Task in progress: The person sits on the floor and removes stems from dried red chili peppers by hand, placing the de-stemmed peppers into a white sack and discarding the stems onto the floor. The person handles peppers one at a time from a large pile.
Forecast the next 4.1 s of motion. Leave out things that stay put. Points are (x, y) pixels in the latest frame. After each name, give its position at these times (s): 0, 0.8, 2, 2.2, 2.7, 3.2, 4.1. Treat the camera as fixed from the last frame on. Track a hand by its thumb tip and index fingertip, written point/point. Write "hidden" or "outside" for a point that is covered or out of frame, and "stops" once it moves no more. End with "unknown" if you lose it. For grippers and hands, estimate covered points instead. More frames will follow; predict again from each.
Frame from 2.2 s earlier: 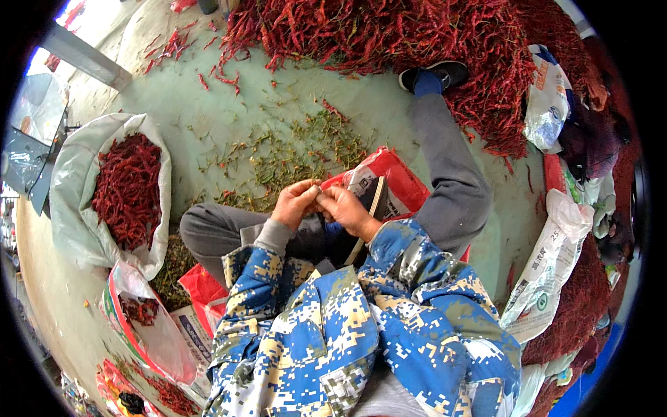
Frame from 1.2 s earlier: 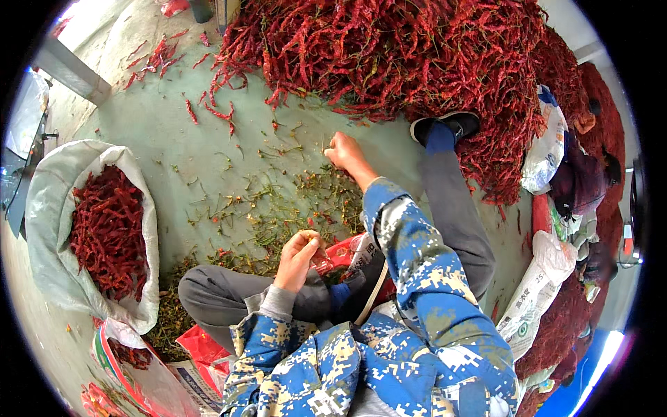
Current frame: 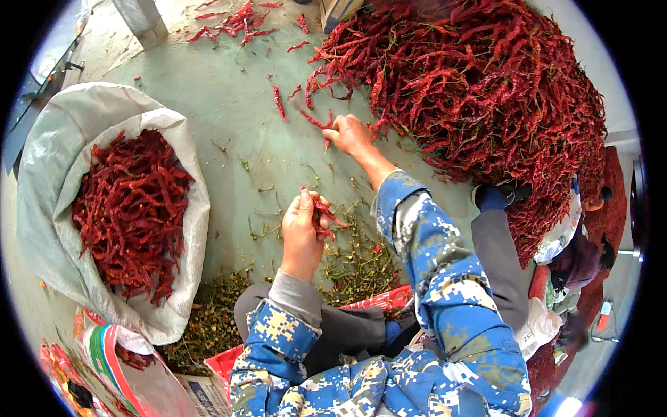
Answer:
bunch of dried red chilies: (323, 216) (318, 215) (327, 208) (336, 211) (365, 232) (356, 228) (367, 229)
left hand: (302, 193)/(315, 197) (320, 203)/(325, 208) (337, 201)/(337, 203) (346, 210)/(347, 202) (377, 239)/(375, 244) (361, 220)/(364, 225) (380, 242)/(376, 239)
right hand: (327, 130)/(338, 132) (339, 153)/(347, 155) (367, 137)/(374, 135) (373, 181)/(374, 185) (382, 224)/(376, 228) (397, 145)/(394, 136) (390, 203)/(384, 208)

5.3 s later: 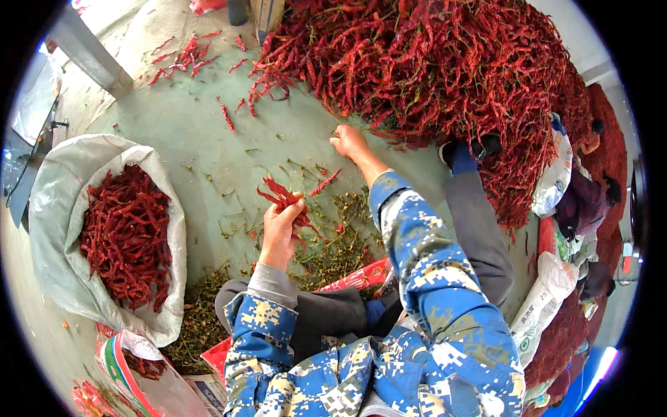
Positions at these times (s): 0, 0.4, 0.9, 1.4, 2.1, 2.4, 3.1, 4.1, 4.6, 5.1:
bunch of dried red chilies: (287, 202) (322, 217) (325, 241) (297, 226) (349, 257) (355, 274) (348, 287) hidden hidden hidden
dried red chili: (325, 182) (325, 182) (325, 182) (328, 227) hidden hidden hidden hidden hidden hidden
left hand: (301, 202)/(300, 196) (330, 220)/(332, 213) (339, 250)/(338, 247) (308, 224)/(307, 223) (363, 260)/(364, 254) (366, 274)/(368, 269) (359, 288)/(360, 281) (111, 256)/(110, 255) (266, 277)/(263, 261) (293, 261)/(316, 259)
right hand: (331, 140)/(341, 137) (342, 198)/(341, 205) (352, 194)/(355, 192) (326, 194)/(324, 187) (374, 229)/(376, 229) (389, 248)/(381, 254) (387, 225)/(385, 213) (350, 228)/(350, 220) (351, 230)/(354, 224) (345, 272)/(342, 248)

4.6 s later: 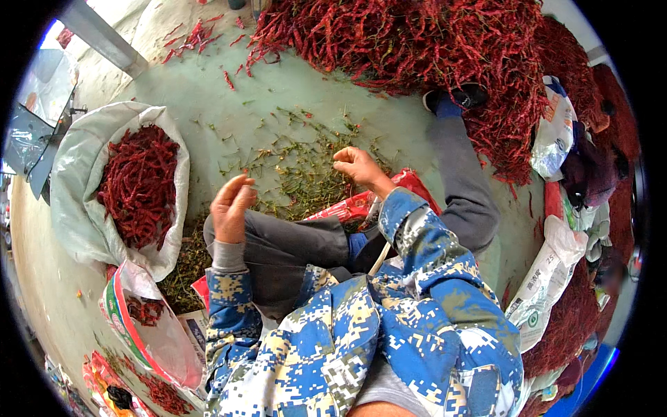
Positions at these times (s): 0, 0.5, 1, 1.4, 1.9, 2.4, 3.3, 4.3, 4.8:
bunch of dried red chilies: hidden hidden hidden hidden hidden hidden (353, 198) (347, 190) (330, 180)
cluster of red chilies with stems: hidden hidden (256, 48) (252, 52) (284, 109) (312, 119) stops
left hand: (245, 189)/(244, 176) (271, 179)/(291, 178) (195, 140)/(201, 134) (233, 123)/(236, 118) (236, 125)/(239, 120) (260, 147)/(260, 141) (354, 207)/(356, 204) (354, 194)/(355, 194) (337, 178)/(338, 170)
right hand: (333, 163)/(336, 160) (316, 186)/(314, 167) (312, 156)/(310, 139) (282, 50)/(261, 41) (292, 103)/(282, 96) (374, 132)/(375, 127) (362, 169)/(367, 174) (366, 168)/(364, 169) (359, 161)/(358, 157)

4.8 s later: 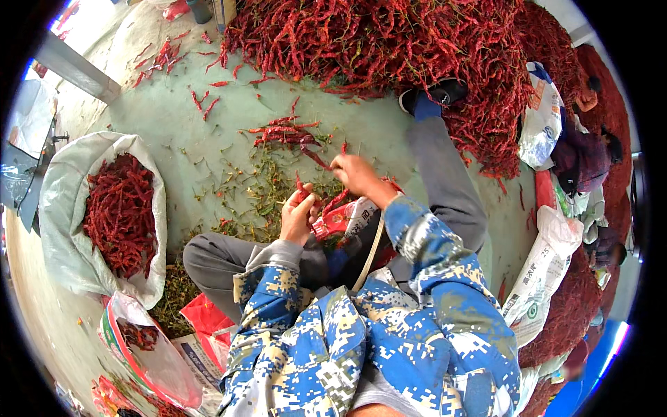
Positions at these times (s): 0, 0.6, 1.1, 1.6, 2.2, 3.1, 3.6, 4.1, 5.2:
bunch of dried red chilies: (304, 198) (309, 198) (321, 196) (278, 208) (289, 213) (267, 206) (269, 200) (290, 198) (284, 194)
left hand: (311, 195)/(312, 187) (318, 201)/(319, 199) (333, 204)/(332, 192) (290, 210)/(292, 210) (303, 212)/(301, 200) (268, 197)/(272, 199) (273, 190)/(271, 190) (305, 195)/(303, 194) (293, 188)/(291, 184)
right hand: (335, 174)/(333, 170) (344, 141)/(350, 141) (342, 176)/(341, 179) (340, 173)/(340, 166) (335, 193)/(336, 189) (301, 189)/(307, 211) (271, 140)/(267, 132) (311, 187)/(309, 183) (298, 140)/(302, 136)

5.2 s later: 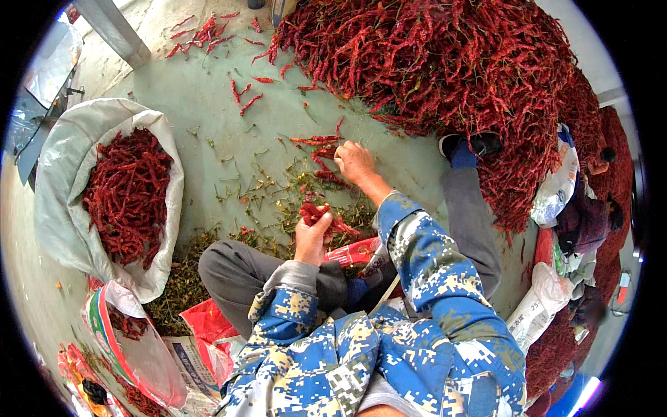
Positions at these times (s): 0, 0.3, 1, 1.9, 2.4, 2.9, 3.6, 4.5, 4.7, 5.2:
bunch of dried red chilies: (318, 217) (310, 217) (315, 218) (323, 217) (318, 220) (318, 216) (308, 212) (317, 211) (311, 210) (332, 221)
left hand: (329, 213)/(327, 207) (318, 212)/(315, 209) (328, 215)/(320, 212) (337, 217)/(334, 209) (335, 220)/(331, 213) (334, 215)/(331, 205) (327, 213)/(317, 199) (335, 214)/(328, 211) (328, 210)/(323, 208) (350, 226)/(346, 219)
right hand: (337, 161)/(341, 157) (337, 183)/(342, 178) (344, 219)/(347, 220) (348, 180)/(354, 177) (357, 213)/(360, 209) (357, 202)/(357, 198) (312, 155)/(323, 153) (323, 145)/(327, 142) (326, 153)/(330, 146) (350, 216)/(354, 217)

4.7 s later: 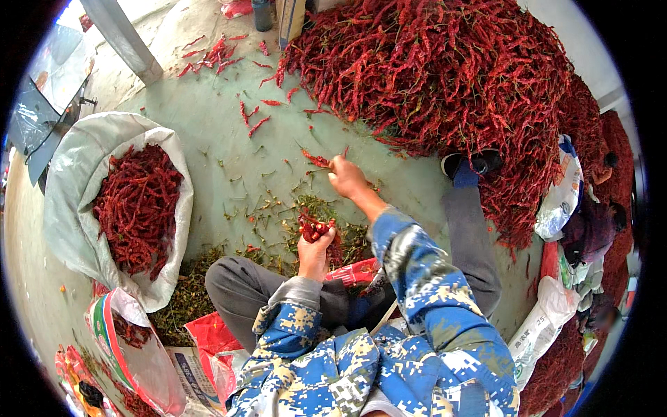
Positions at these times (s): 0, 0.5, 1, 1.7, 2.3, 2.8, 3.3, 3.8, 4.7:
bunch of dried red chilies: (316, 229) (336, 240) (316, 235) (330, 247) (321, 255) (142, 223) hidden hidden hidden
dried red chili: hidden (349, 185) (347, 180) (346, 249) hidden hidden hidden hidden hidden
left hand: (332, 230)/(327, 227) (353, 245)/(349, 239) (329, 229)/(324, 223) (343, 250)/(340, 245) (336, 258)/(326, 252) (116, 228)/(124, 223) (228, 265)/(221, 253) (268, 237)/(265, 224) (260, 201)/(262, 195)
right hand: (331, 174)/(335, 168) (353, 235)/(357, 236) (347, 189)/(356, 186) (348, 251)/(350, 251) (358, 231)/(363, 227) (358, 237)/(362, 225) (348, 241)/(349, 234) (317, 262)/(313, 255) (328, 208)/(326, 204)

